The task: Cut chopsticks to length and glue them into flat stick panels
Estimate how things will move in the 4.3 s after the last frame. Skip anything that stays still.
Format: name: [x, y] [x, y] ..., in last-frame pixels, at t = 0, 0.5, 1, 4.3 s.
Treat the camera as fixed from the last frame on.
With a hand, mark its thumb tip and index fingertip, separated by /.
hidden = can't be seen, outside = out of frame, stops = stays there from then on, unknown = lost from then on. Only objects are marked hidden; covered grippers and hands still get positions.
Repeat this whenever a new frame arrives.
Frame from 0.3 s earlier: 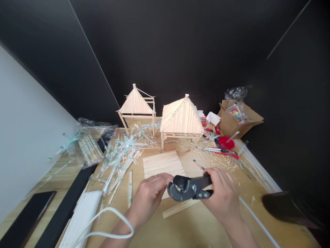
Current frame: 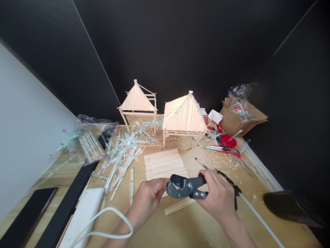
black cutting pliers: [188, 187] [186, 195] [203, 174] [172, 137]
wide flat stick panel: [166, 169] [166, 169] [166, 169] [158, 163]
left hand: [165, 186]/[179, 184] [162, 191]/[178, 192] [155, 196]/[158, 199] [142, 188]/[144, 187]
right hand: [197, 184]/[200, 177] [200, 185]/[200, 178] [200, 180]/[201, 169] [176, 160]/[175, 155]

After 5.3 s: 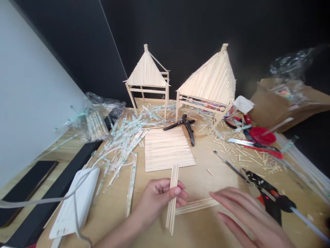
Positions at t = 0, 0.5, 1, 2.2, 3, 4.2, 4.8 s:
small bunch of bare chopsticks: [173, 200] [159, 186] [162, 194] [170, 206] [191, 203] [198, 200] [186, 201]
narrow glued stick strip: [196, 205] [194, 206] [188, 195] [180, 175] stops
left hand: [182, 189]/[183, 191] [164, 172]/[166, 171] [168, 177]/[171, 178] [178, 189]/[181, 193] [188, 212]/[186, 224] [194, 232]/[199, 201] outside/[185, 204]
right hand: [226, 223]/[218, 205] [209, 209]/[203, 198] [201, 198]/[196, 192] [195, 179]/[191, 173] [207, 190]/[206, 190] [216, 202]/[206, 195] [212, 202]/[204, 198]

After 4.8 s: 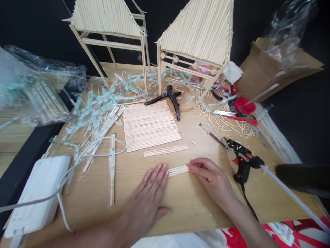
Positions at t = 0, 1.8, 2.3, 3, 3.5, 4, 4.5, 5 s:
small bunch of bare chopsticks: [171, 172] [173, 170] [171, 170] [174, 169] [173, 165] [181, 165] stops
white power strip: [40, 194] outside outside outside hidden hidden hidden hidden
left hand: [169, 208]/[170, 174] [21, 161]/outside [17, 111]/outside [160, 181]/[172, 171] [166, 184]/[179, 172] [174, 194]/[179, 168] stops
right hand: [195, 170]/[187, 167] [197, 173]/[188, 167] [194, 171]/[187, 166] [194, 171]/[187, 165] [194, 169]/[187, 162] [206, 167]/[202, 160] [203, 170]/[197, 164] [204, 170]/[197, 162]

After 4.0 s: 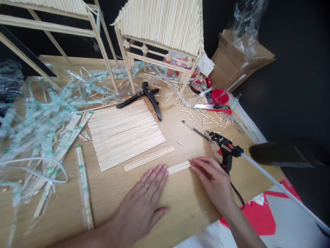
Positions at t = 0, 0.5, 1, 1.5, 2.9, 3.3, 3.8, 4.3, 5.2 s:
black hot glue gun: [225, 146] [225, 146] [225, 146] [225, 146] [201, 183] [211, 179] [205, 183] [220, 181] [206, 188]
right hand: [195, 167]/[191, 161] [193, 170]/[186, 165] [193, 170]/[185, 164] [221, 160]/[232, 156] [197, 191]/[204, 209] [206, 186]/[204, 190] [199, 191]/[201, 200] [213, 185]/[216, 202] [202, 195]/[198, 193]

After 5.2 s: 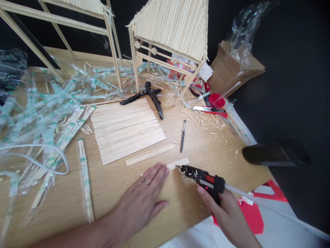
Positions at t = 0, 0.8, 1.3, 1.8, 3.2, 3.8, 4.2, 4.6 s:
black hot glue gun: [205, 180] [208, 179] [219, 176] [218, 176] [202, 185] [215, 181] [206, 184] [218, 171]
right hand: [200, 189]/[196, 188] [201, 185]/[198, 187] [210, 181]/[216, 201] [211, 182]/[208, 188] [193, 192]/[190, 181] [207, 188]/[203, 181] [199, 191]/[195, 182] [204, 176]/[204, 172]

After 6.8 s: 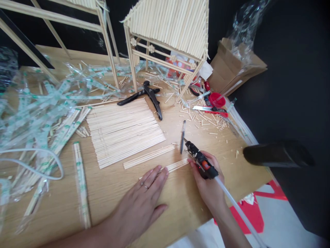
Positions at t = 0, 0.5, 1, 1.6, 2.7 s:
black hot glue gun: [202, 161] [211, 184] [202, 190] [205, 187] [206, 186]
right hand: [193, 162]/[198, 154] [202, 190]/[205, 170] [195, 193]/[192, 185] [198, 190]/[201, 183] [199, 189]/[202, 181]

